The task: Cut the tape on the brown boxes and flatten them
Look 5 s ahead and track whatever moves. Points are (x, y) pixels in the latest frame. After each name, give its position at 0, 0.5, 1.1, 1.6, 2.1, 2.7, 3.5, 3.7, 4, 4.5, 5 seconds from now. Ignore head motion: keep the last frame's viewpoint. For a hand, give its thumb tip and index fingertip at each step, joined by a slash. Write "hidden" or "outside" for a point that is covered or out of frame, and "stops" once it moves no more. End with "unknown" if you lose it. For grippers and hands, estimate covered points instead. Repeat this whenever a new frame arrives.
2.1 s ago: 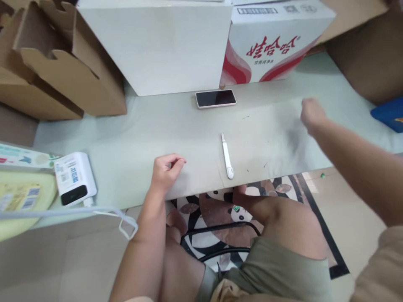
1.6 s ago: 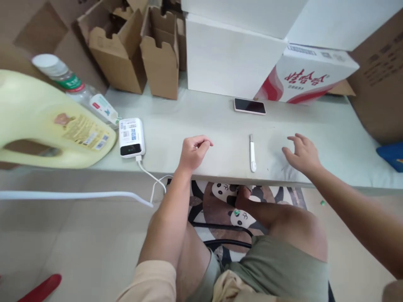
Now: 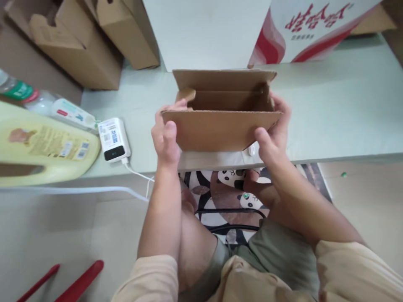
taped brown cardboard box: (222, 113) (212, 109) (216, 112) (218, 112) (218, 112) (218, 120) (223, 120) (220, 119) (203, 105) (217, 73) (233, 85)
left hand: (168, 116)/(181, 108) (165, 119)/(189, 119) (171, 116)/(183, 116) (179, 114)/(181, 112) (184, 119)/(179, 106) (184, 120)/(174, 99) (182, 117)/(188, 109) (177, 115)/(184, 109) (153, 116)/(158, 106) (183, 111)/(194, 112) (204, 120)/(217, 129)
right hand: (255, 132)/(261, 98) (249, 135)/(254, 104) (255, 138)/(250, 115) (265, 127)/(264, 110) (259, 124)/(276, 91) (259, 126)/(261, 100) (268, 133)/(256, 110) (272, 134)/(261, 105) (252, 136)/(251, 112) (251, 146)/(252, 111) (269, 141)/(258, 111)

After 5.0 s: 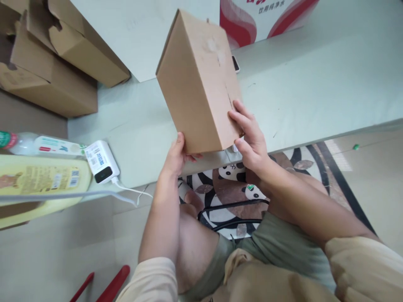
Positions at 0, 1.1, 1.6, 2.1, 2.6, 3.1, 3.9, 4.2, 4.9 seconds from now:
taped brown cardboard box: (200, 86) (191, 117) stops
white utility knife: (236, 146) (236, 146) (236, 146) (242, 128) (246, 115) (266, 111) (245, 171) (243, 180) (242, 179)
left hand: (176, 130)/(196, 133) (181, 150)/(183, 122) (177, 145)/(186, 125) stops
right hand: (235, 145)/(223, 112) (219, 152)/(214, 136) (230, 141)/(221, 127) (230, 135)/(232, 122) (245, 118)/(242, 103) (249, 109)/(255, 111) (226, 158)/(213, 151) (227, 162)/(213, 159) (227, 160)/(212, 156)

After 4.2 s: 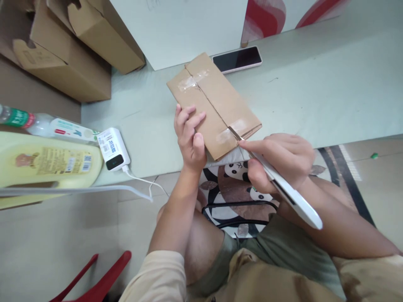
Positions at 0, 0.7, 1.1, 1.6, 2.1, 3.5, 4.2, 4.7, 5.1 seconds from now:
white utility knife: (275, 177) (272, 176) (277, 180) (275, 176) (274, 172) (272, 170) (275, 168) stops

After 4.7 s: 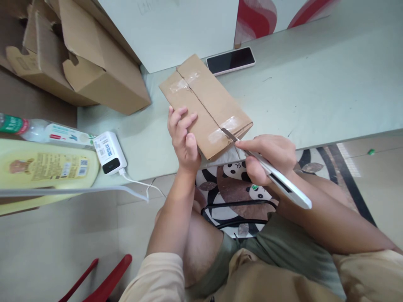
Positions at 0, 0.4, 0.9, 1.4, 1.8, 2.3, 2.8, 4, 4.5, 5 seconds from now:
white utility knife: (266, 168) (267, 167) (268, 166) (267, 166) (267, 166) (266, 166) (266, 166) (268, 168) (273, 175) (264, 172)

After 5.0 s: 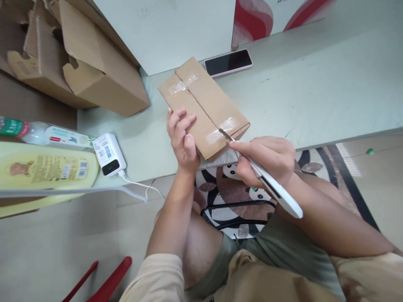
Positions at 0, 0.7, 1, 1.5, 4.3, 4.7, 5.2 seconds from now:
taped brown cardboard box: (203, 109) (203, 106) (209, 111) (211, 113) (207, 112) stops
white utility knife: (261, 173) (260, 168) hidden hidden hidden (266, 117) (255, 115)
left hand: (186, 138)/(195, 118) (187, 137)/(194, 117) (192, 141)/(200, 120) (193, 142)/(200, 120) (189, 143)/(195, 121) (187, 143)/(192, 122) (181, 142)/(186, 120)
right hand: (244, 155)/(227, 152) (233, 149)/(218, 142) (242, 154)/(228, 153) (244, 156)/(229, 157) unknown

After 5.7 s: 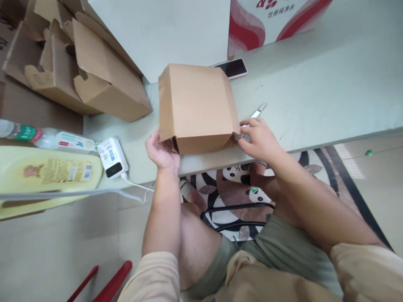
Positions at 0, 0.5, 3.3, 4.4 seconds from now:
taped brown cardboard box: (198, 107) (207, 108) (221, 145) outside
left hand: (151, 132)/(167, 127) (182, 136)/(180, 128) unknown
right hand: (240, 138)/(233, 138) (234, 139)/(228, 128) (270, 104)/(263, 120) outside

